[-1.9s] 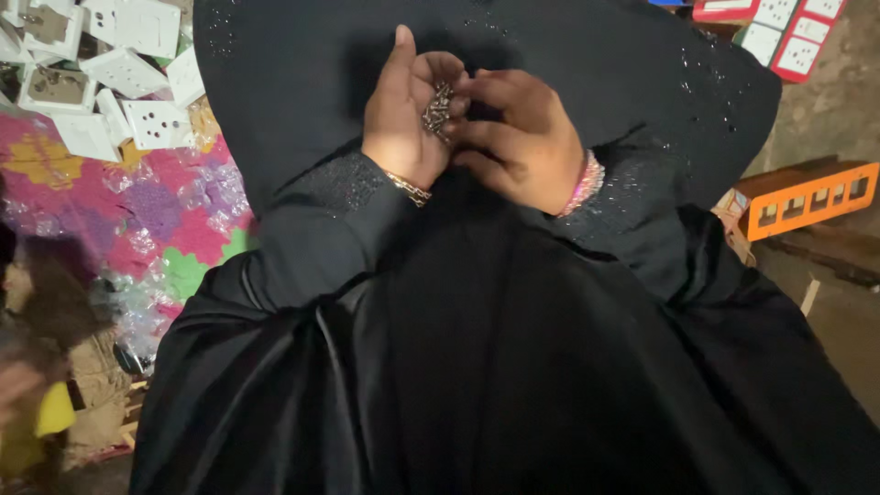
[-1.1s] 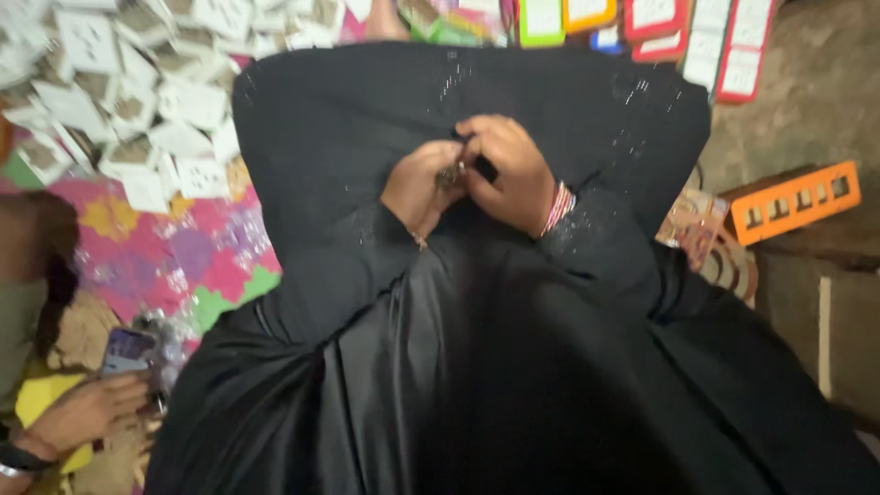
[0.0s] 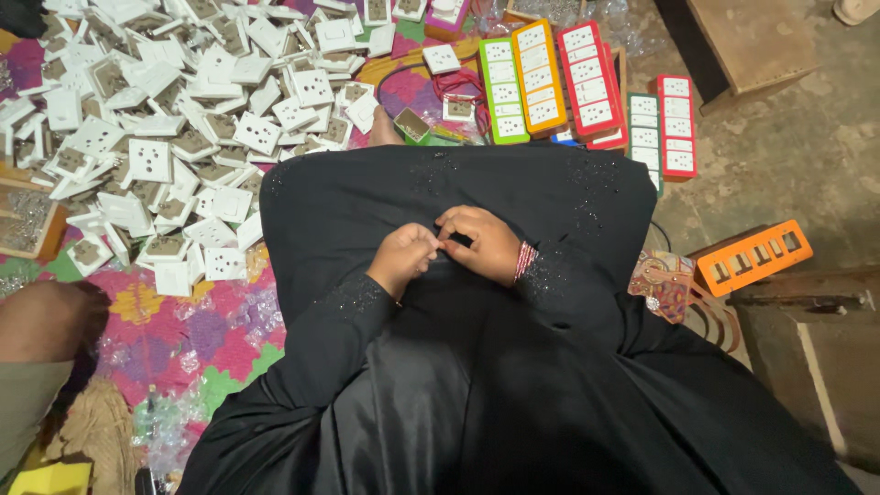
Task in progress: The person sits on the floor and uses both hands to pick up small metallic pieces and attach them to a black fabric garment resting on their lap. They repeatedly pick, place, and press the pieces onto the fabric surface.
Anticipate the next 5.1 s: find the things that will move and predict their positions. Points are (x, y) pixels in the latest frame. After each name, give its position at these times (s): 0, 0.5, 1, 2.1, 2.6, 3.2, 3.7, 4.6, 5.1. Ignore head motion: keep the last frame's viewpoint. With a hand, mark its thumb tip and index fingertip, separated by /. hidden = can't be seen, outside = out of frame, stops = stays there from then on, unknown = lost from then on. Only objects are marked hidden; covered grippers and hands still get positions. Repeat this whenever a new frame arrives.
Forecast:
left hand: (436, 240)/(435, 243) (435, 240)/(432, 243) (438, 239)/(435, 242) (426, 232)/(433, 244) (424, 233)/(432, 245) (432, 229)/(432, 247) (432, 222)/(431, 242) (427, 226)/(443, 243) (414, 225)/(428, 240)
right hand: (446, 247)/(444, 240) (445, 247)/(444, 240) (445, 247)/(444, 240) (445, 246)/(447, 241) (446, 246)/(447, 241) (443, 248)/(445, 242) (455, 234)/(456, 233) (435, 254)/(431, 249) (430, 245)/(425, 242)

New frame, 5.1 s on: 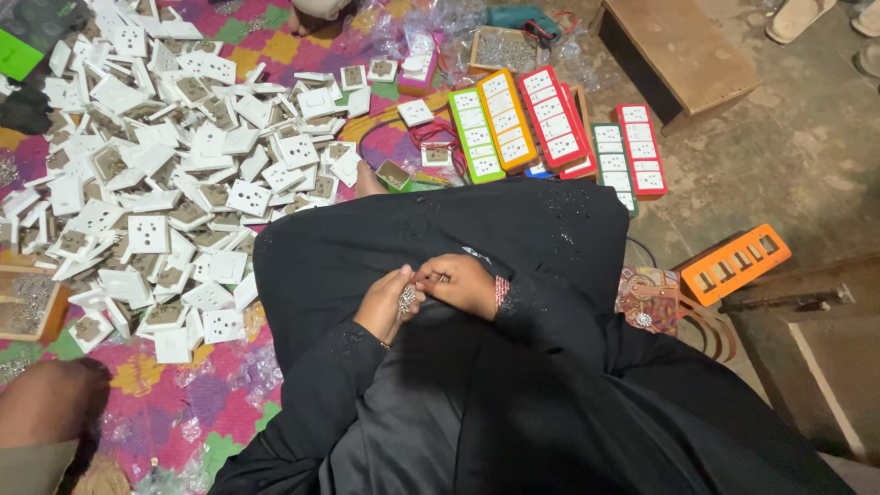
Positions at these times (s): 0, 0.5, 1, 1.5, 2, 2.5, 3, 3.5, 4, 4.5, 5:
left hand: (405, 268)/(419, 281) (416, 280)/(416, 286) (413, 279)/(413, 284) (414, 284)/(413, 287) (412, 286)/(412, 291) (405, 278)/(412, 294) (410, 285)/(412, 291) (399, 276)/(411, 284) (409, 278)/(422, 291) (407, 283)/(413, 291) (409, 288)/(414, 295)
right hand: (421, 285)/(417, 284) (430, 283)/(426, 279) (430, 283)/(425, 281) (429, 286)/(423, 283) (425, 287)/(421, 284) (428, 285)/(426, 282) (425, 287)/(424, 283) (429, 272)/(418, 272) (414, 302)/(416, 301) (420, 295)/(424, 290) (420, 290)/(422, 288)

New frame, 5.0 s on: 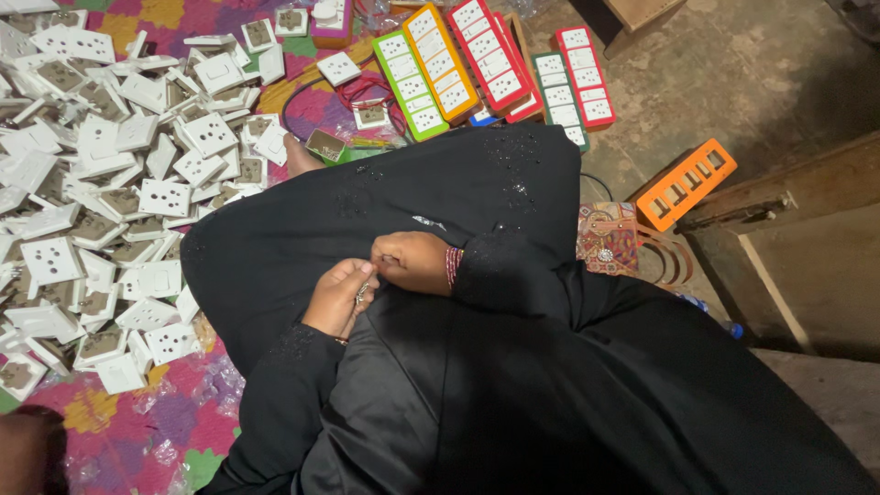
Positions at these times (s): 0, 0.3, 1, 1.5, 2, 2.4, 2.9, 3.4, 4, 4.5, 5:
handful of small metal screws: (362, 292) (356, 290) (358, 295) (357, 290) (361, 286) (358, 290) (368, 283) (377, 276) (387, 267) (385, 273) (372, 283)
left hand: (367, 265)/(375, 271) (361, 264)/(369, 270) (366, 265)/(370, 275) (359, 262)/(365, 278) (361, 259)/(368, 273) (365, 265)/(369, 271) (369, 256)/(382, 264) (387, 250)/(387, 255) (392, 239)/(393, 254) (383, 235)/(397, 241) (369, 255)/(384, 268)
right hand: (379, 266)/(380, 263) (376, 269)/(376, 264) (374, 276)/(372, 265) (380, 273)/(378, 267) (380, 270)/(381, 265) (379, 270)/(379, 265) (391, 260)/(391, 260) (394, 260)/(398, 255) (403, 255)/(409, 251) (394, 243)/(393, 246) (380, 270)/(384, 265)

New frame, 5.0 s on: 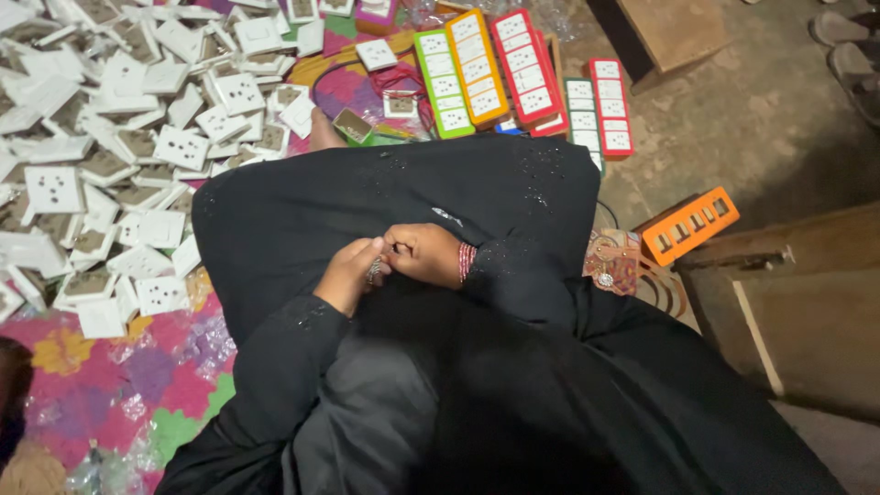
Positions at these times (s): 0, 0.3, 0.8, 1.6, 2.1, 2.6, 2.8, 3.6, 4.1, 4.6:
handful of small metal screws: (374, 269) (368, 274) (365, 277) (365, 274) (362, 270) stops
left hand: (377, 241)/(388, 257) (376, 249)/(382, 259) (376, 246)/(379, 259) (375, 242)/(376, 261) (364, 243)/(376, 251) (364, 241)/(379, 246) (367, 240)/(383, 250) (365, 242)/(374, 251) (368, 247)/(372, 252) (365, 243)/(369, 257)
right hand: (386, 257)/(390, 253) (389, 254)/(390, 253) (391, 256)/(392, 254) (391, 256)/(392, 255) (384, 247)/(380, 246) (366, 264)/(363, 258) (366, 265)/(370, 261) (371, 255)/(372, 247) stops

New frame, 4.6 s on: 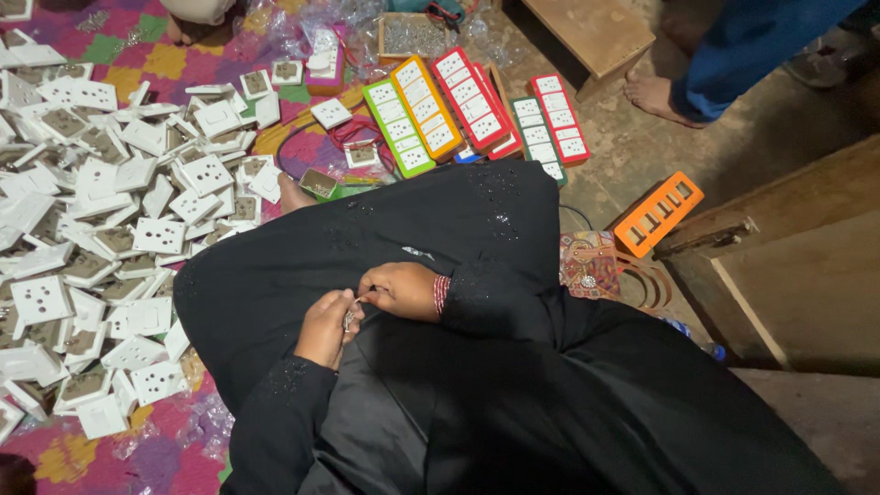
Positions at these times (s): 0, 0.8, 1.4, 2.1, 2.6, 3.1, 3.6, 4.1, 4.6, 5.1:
handful of small metal screws: (348, 319) (345, 321) (343, 323) (343, 323) (342, 319) (353, 319) (365, 316) (373, 307) stops
left hand: (350, 291)/(356, 304) (350, 293)/(356, 301) (351, 291)/(360, 301) (354, 291)/(361, 300) (346, 284)/(352, 306) (350, 285)/(368, 288) (365, 281)/(377, 295) (376, 278)/(379, 285) stops
right hand: (358, 301)/(355, 292) (353, 297)/(352, 291) (360, 298)/(358, 290) (363, 299)/(362, 293) (365, 300)/(367, 295) (354, 306)/(351, 297) (372, 295)/(375, 298) (385, 285)/(381, 280) (387, 287)/(389, 286) (387, 288)/(389, 285)

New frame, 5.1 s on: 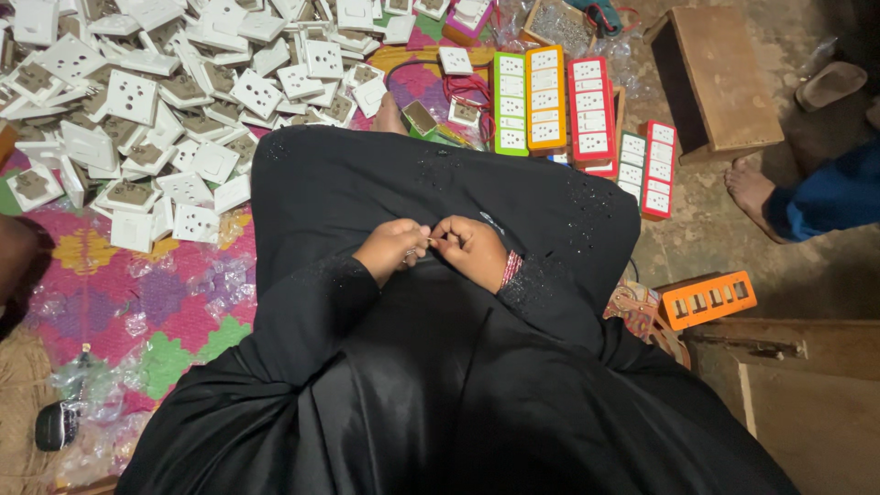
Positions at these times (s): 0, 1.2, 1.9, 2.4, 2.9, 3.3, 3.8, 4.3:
right hand: (435, 243)/(437, 242) (441, 243)/(443, 241) (469, 229)/(463, 224) (427, 254)/(432, 254) (431, 259)/(444, 256) (442, 240)/(440, 241) (437, 245)/(435, 241) (440, 247)/(438, 245)

